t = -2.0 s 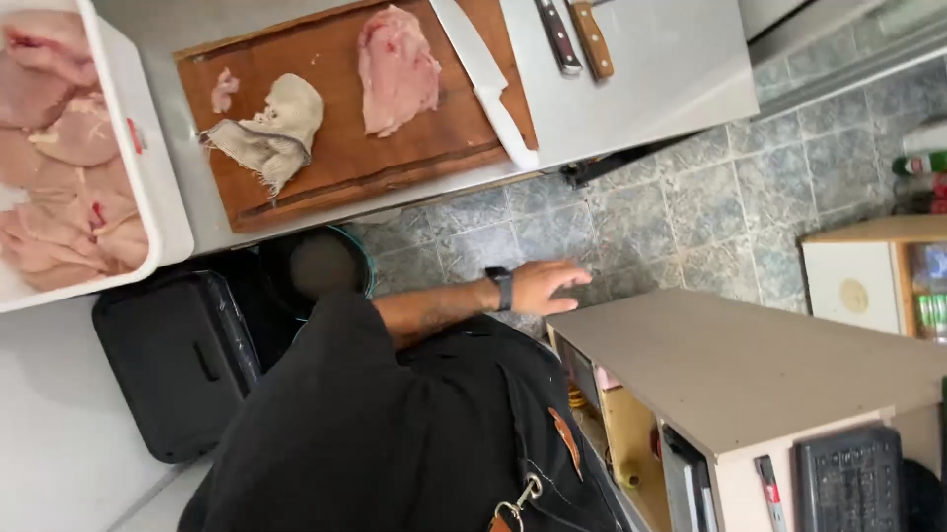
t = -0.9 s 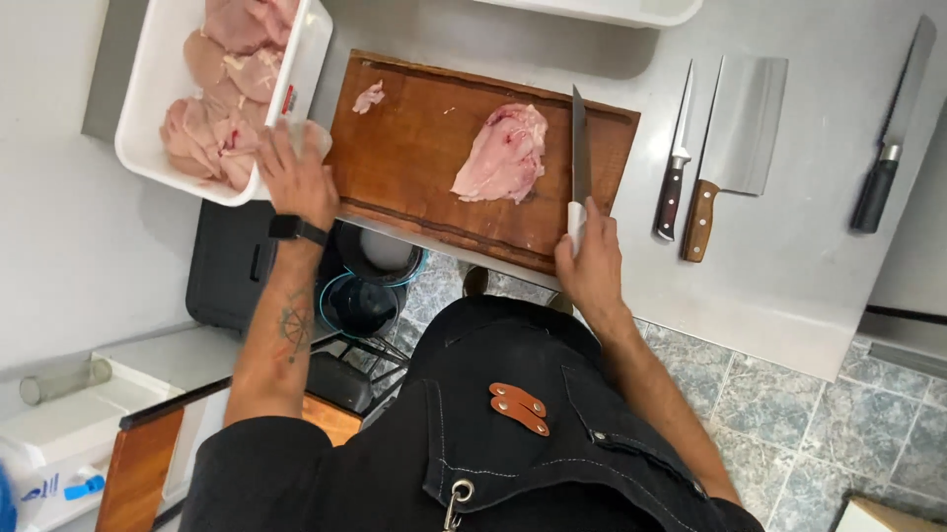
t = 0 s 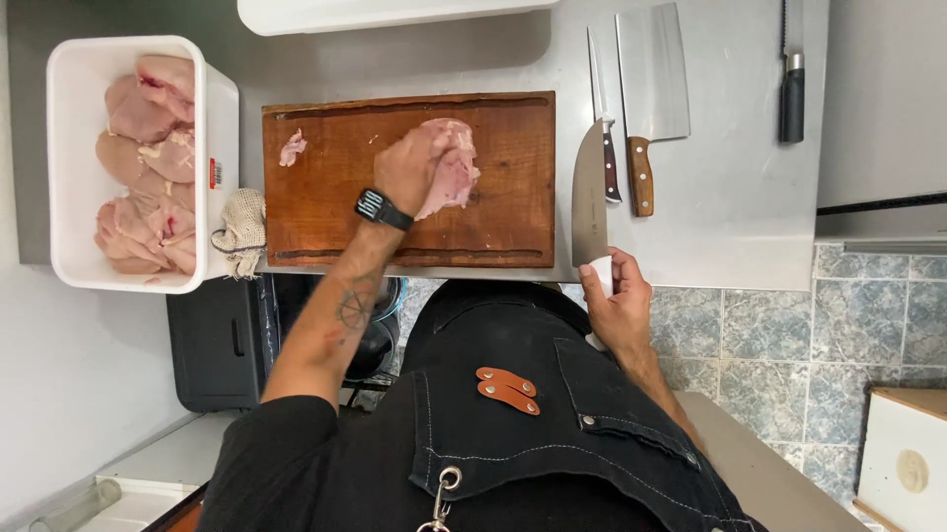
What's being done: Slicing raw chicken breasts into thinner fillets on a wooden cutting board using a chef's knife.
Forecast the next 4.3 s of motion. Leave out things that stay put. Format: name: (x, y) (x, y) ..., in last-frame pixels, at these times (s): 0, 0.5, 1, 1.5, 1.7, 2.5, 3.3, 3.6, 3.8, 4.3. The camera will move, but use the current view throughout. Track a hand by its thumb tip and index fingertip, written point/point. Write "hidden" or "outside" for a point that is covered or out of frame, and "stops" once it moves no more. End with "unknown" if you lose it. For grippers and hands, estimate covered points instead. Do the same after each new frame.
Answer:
white-handled chef's knife: (592, 229) (529, 184) (486, 169) (396, 192) (387, 197) (379, 227) (390, 269) (407, 304) (403, 311) (416, 239)
raw chicken breast: (445, 166) (480, 169) (450, 173) stops
narrow chicken tenderloin: hidden hidden (341, 218) (357, 153) (362, 182) (360, 187) (365, 194) (368, 202) (365, 203) (358, 201)
left hand: (449, 149)/(441, 142) (458, 173)/(458, 164) (306, 212)/(310, 206) (373, 154)/(345, 145) (400, 237)/(371, 207) (396, 250)/(361, 182) (383, 246)/(362, 184) (352, 218)/(386, 189) (334, 194)/(349, 189) (357, 179)/(362, 160)
right hand: (588, 266)/(602, 248) (530, 218)/(544, 171) (508, 197)/(516, 152) (444, 216)/(452, 175) (424, 216)/(432, 179) (408, 245)/(408, 203) (421, 286)/(417, 246) (440, 308)/(423, 269) (448, 312)/(435, 271) (471, 261)/(479, 232)

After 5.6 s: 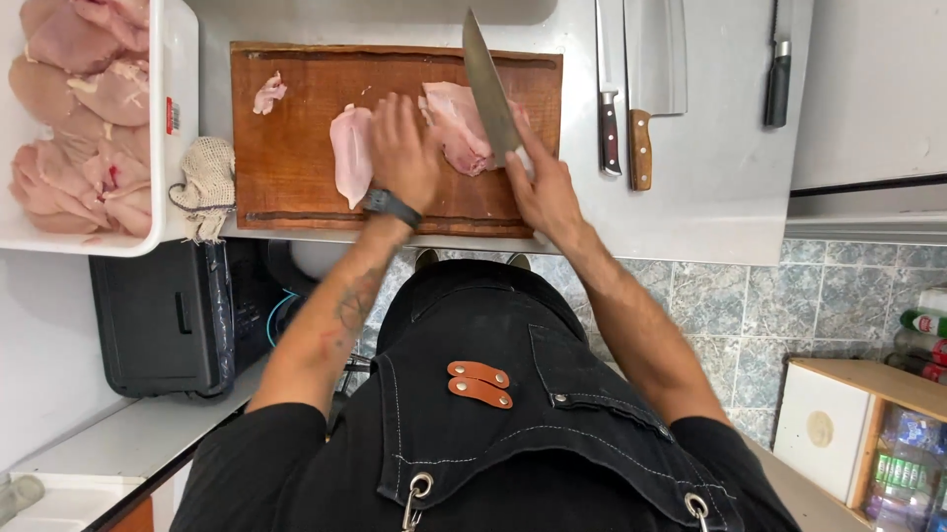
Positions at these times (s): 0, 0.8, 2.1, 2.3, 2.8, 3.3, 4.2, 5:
white-handled chef's knife: (500, 121) (516, 188) (470, 158) (460, 115) (471, 161) (512, 159) (562, 226) (470, 141)
raw chicken breast: (460, 127) (491, 122) (480, 130) (478, 127) (478, 130) (475, 135) (477, 128) (474, 121)
left hand: (435, 124)/(409, 96) (491, 145)/(443, 103) (446, 159)/(444, 158) (445, 162)/(440, 162) (440, 169)/(435, 168) (445, 130)/(454, 95) (450, 147)/(449, 148) (442, 160)/(447, 155)
right hand: (509, 156)/(517, 107) (534, 217)/(526, 176) (482, 197)/(477, 159) (475, 169)/(473, 126) (484, 205)/(479, 163) (521, 204)/(531, 159) (584, 262)/(569, 220) (488, 186)/(483, 151)

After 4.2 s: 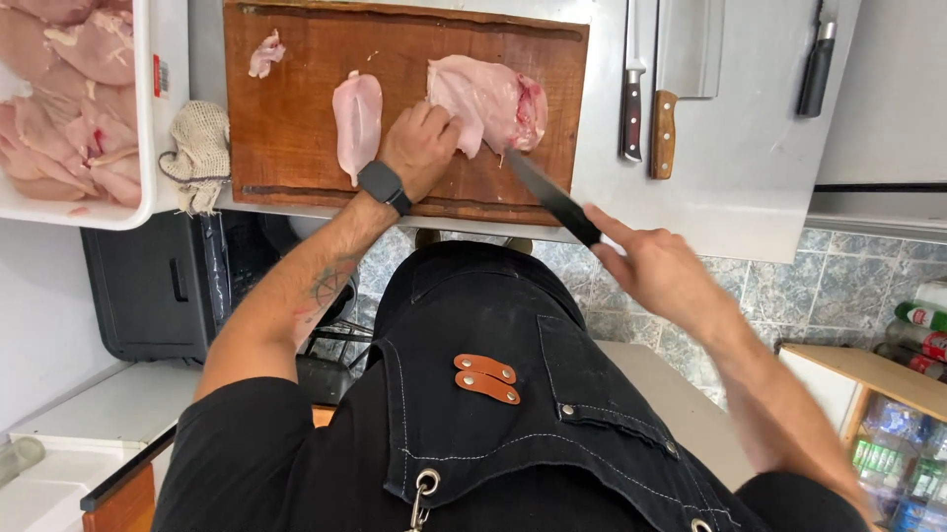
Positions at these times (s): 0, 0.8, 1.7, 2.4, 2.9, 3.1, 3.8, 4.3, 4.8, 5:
white-handled chef's knife: (574, 219) (480, 119) (571, 186) (625, 206) (530, 121) (553, 74) (524, 142) (519, 220) (544, 181) (526, 142)
raw chicken breast: (488, 105) (486, 99) (498, 97) (510, 138) (506, 113) (509, 108) (522, 98) (522, 98) (531, 103) (531, 103)
thin chicken fillet: hidden (443, 107) (356, 116) stops
left hand: (458, 125)/(456, 126) (449, 140)/(455, 135) (396, 226)/(409, 180) (521, 161)/(510, 133) (454, 160)/(448, 137) (502, 184)/(491, 132) (512, 201)/(507, 104) (507, 138)/(493, 71) (470, 83)/(469, 93) (460, 96)/(463, 85)
right hand: (595, 258)/(581, 212) (497, 170)/(494, 131) (570, 231)/(589, 192) (611, 248)/(625, 224) (531, 158)/(541, 110) (545, 120)/(578, 72) (523, 174)/(537, 129) (529, 249)/(531, 203) (551, 218)/(559, 172) (530, 171)/(538, 127)

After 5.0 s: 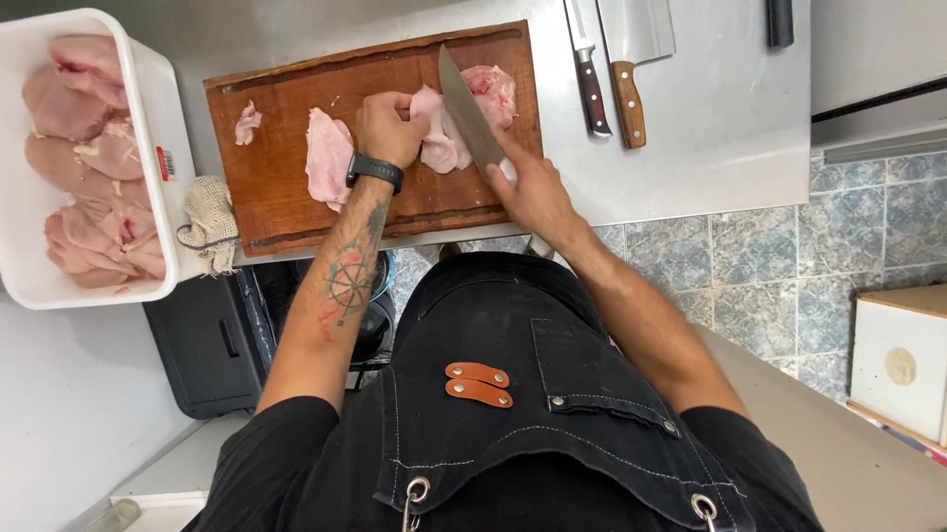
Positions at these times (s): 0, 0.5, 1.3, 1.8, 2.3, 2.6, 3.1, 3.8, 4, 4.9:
white-handled chef's knife: (484, 143) (523, 226) (529, 91) (509, 107) (512, 161) (518, 198) (529, 162) (524, 212) (506, 159) (551, 205)
raw chicken breast: (487, 100) (487, 100) (487, 100) (472, 100) (479, 100) (483, 104) (477, 118) (483, 107) stops
thin chicken fillet: (436, 129) (417, 125) (328, 156) (328, 156) (328, 156) (328, 156) (328, 156) (328, 156) (328, 156) hidden
thin chicken fillet: hidden hidden hidden hidden hidden hidden hidden (439, 116) (437, 116) (320, 122)
left hand: (421, 117)/(422, 106) (403, 116)/(398, 96) (420, 222)/(418, 200) (509, 184)/(491, 96) (508, 184)/(491, 92) (499, 114)/(479, 78) (448, 96)/(450, 101) (419, 99)/(426, 97) (418, 98)/(422, 91) (307, 180)/(327, 158)
right hand: (493, 169)/(494, 126) (540, 250)/(523, 204) (521, 122)/(550, 74) (511, 141)/(524, 87) (522, 192)/(523, 143) (530, 225)/(530, 178) (539, 194)/(546, 146) (539, 242)/(535, 193) (519, 189)/(516, 135) (554, 243)/(565, 196)

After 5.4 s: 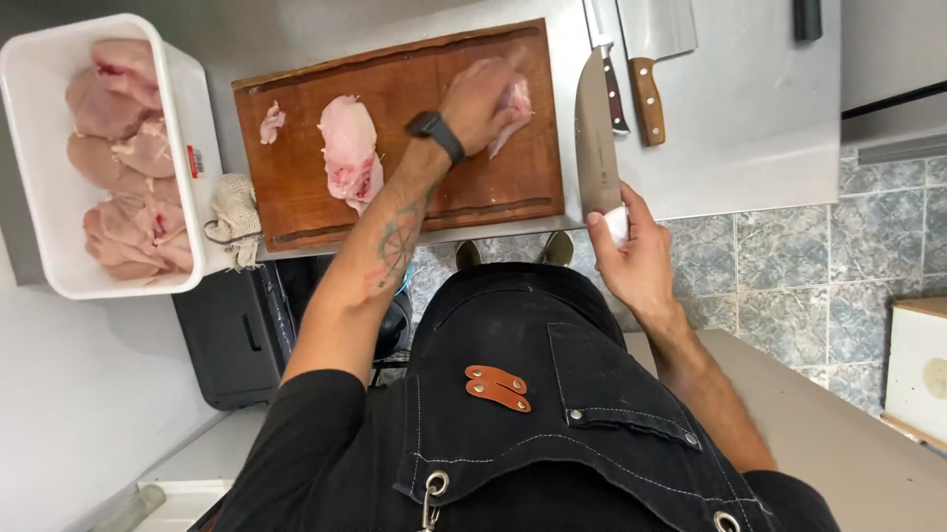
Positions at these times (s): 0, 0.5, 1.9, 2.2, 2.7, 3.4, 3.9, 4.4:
white-handled chef's knife: (602, 177) (607, 176) (502, 174) (494, 189) (488, 195) (481, 230) (474, 242) (467, 212)
raw chicken breast: (511, 111) (499, 148) (475, 161) stops
left hand: (512, 118)/(515, 75) (494, 137)/(480, 115) (485, 132)/(492, 86) (490, 130)/(498, 84) (484, 134)/(498, 84) (471, 135)/(474, 81) (428, 153)/(426, 155) (410, 155)/(415, 162)
right hand: (594, 219)/(613, 181) (590, 209)/(618, 170) (491, 196)/(520, 165) (487, 220)/(510, 184) (482, 219)/(504, 183) (486, 259)/(492, 216) (478, 271)/(489, 225) (470, 239)/(480, 195)

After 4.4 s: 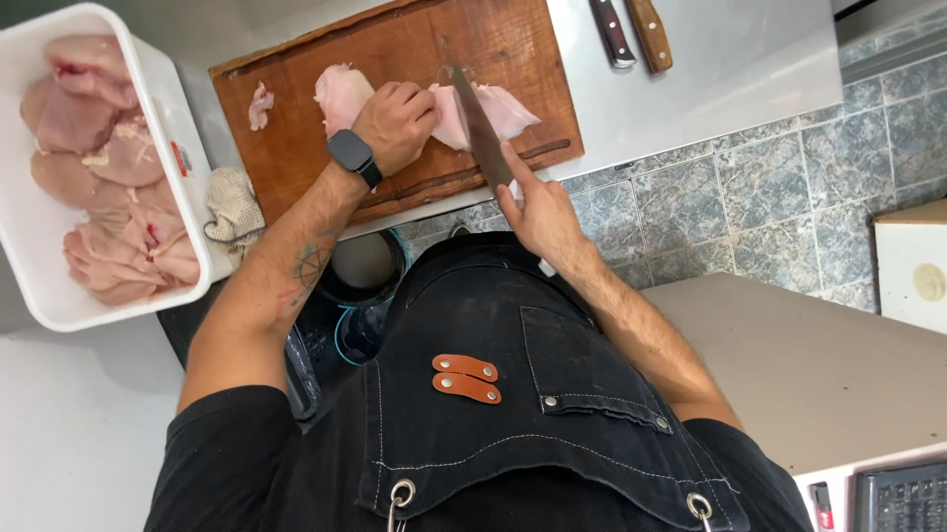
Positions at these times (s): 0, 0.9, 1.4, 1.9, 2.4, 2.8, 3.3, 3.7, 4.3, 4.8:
white-handled chef's knife: (494, 160) (596, 29) (506, 44) (326, 18) (113, 47) (294, 20) (497, 7) outside (635, 29) outside
raw chicken breast: (482, 117) (497, 128) (358, 123) (330, 109) (137, 262) stops
raw chicken breast with fat: hidden hidden hidden (141, 201) (141, 201) (174, 181) (51, 164) (322, 28) (439, 44) (448, 36)
left hand: (423, 110)/(428, 118) (501, 104)/(490, 105) (355, 137)/(316, 135) (274, 124)/(276, 133) (78, 278)/(54, 298) (189, 187)/(188, 179) (88, 163)/(77, 122) (332, 29)/outside (439, 73)/(413, 50) (452, 55)/(445, 45)
right hand: (502, 187)/(506, 139) (621, 70)/(611, 46) (532, 62)/(514, 45) (358, 47)/(322, 29) (159, 59)/(131, 44) (335, 41)/outside (522, 41)/(528, 12) (629, 8)/(623, 5) (664, 45)/(647, 27) (515, 16)/(519, 16)

